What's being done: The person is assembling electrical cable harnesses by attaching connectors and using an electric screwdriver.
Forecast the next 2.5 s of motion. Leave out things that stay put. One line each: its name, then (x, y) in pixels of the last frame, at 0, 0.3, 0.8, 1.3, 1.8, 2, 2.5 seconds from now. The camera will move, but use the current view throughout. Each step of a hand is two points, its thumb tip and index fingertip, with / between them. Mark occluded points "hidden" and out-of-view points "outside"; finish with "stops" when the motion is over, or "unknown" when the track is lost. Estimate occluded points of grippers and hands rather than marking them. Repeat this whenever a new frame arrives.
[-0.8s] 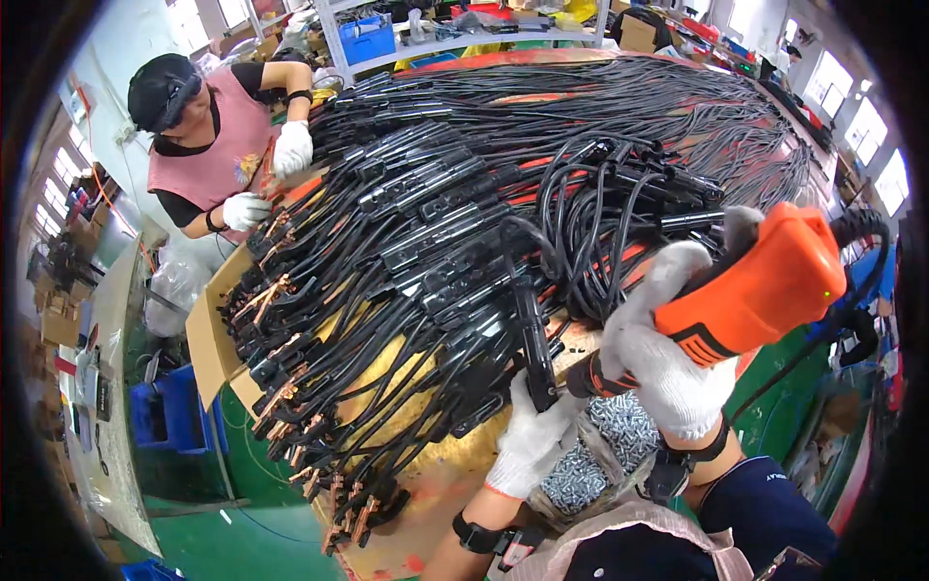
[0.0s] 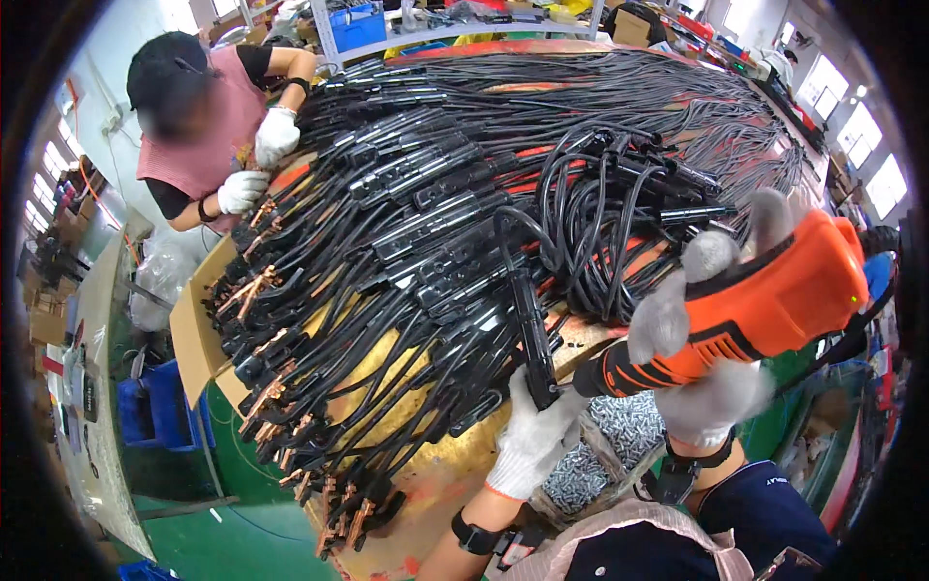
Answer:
orange electric screwdriver: (733, 317) (716, 316) (757, 307) (849, 339) (838, 359) (838, 376) (646, 356)
black cable with long plastic connector housing: (531, 337) (537, 343) (544, 336) (446, 378) (736, 105) (744, 183) hidden
left hand: (580, 398)/(549, 370) (583, 397)/(542, 366) (570, 407)/(543, 374) (470, 426)/(476, 401) (755, 150)/(732, 134) (747, 235)/(723, 196) (292, 407)/(273, 371)
right hand: (750, 301)/(743, 196) (633, 353)/(679, 224) (644, 327)/(677, 262) (837, 332)/(849, 288) (844, 351)/(857, 333) (844, 367)/(849, 347) (642, 369)/(658, 311)

